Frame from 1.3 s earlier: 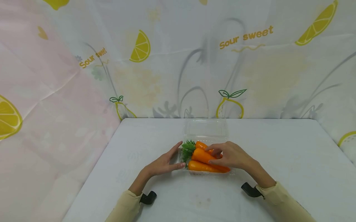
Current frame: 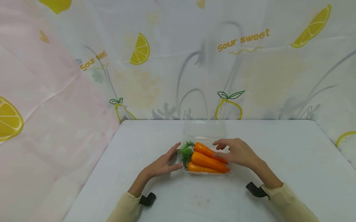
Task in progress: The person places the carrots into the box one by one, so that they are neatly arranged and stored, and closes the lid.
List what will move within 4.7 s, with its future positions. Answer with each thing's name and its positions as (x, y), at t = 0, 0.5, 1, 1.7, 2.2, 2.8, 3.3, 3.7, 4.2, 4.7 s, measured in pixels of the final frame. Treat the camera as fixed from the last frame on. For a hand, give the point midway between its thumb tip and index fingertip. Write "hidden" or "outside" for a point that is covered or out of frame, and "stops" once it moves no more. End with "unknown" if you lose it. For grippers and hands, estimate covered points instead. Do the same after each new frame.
clear plastic hinged box lid: (205, 129) (205, 129) (205, 129) (204, 128) (204, 126) (206, 124) (206, 141) (206, 151) (207, 154) (207, 156)
left hand: (178, 154) (173, 134) (176, 129) (180, 130) (180, 129) (178, 131) (177, 139) (177, 144) (176, 157) (178, 166)
right hand: (211, 151) (221, 134) (224, 128) (224, 132) (225, 129) (228, 132) (230, 144) (232, 152) (232, 163) (232, 167)

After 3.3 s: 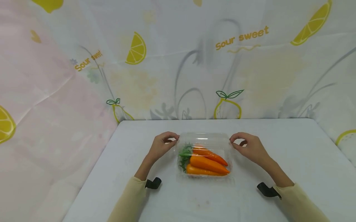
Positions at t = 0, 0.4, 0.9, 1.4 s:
clear plastic hinged box lid: (205, 142) (205, 152) (205, 155) (206, 157)
left hand: (175, 140) (175, 145) (174, 159) (177, 168)
right hand: (229, 144) (231, 152) (232, 164) (232, 168)

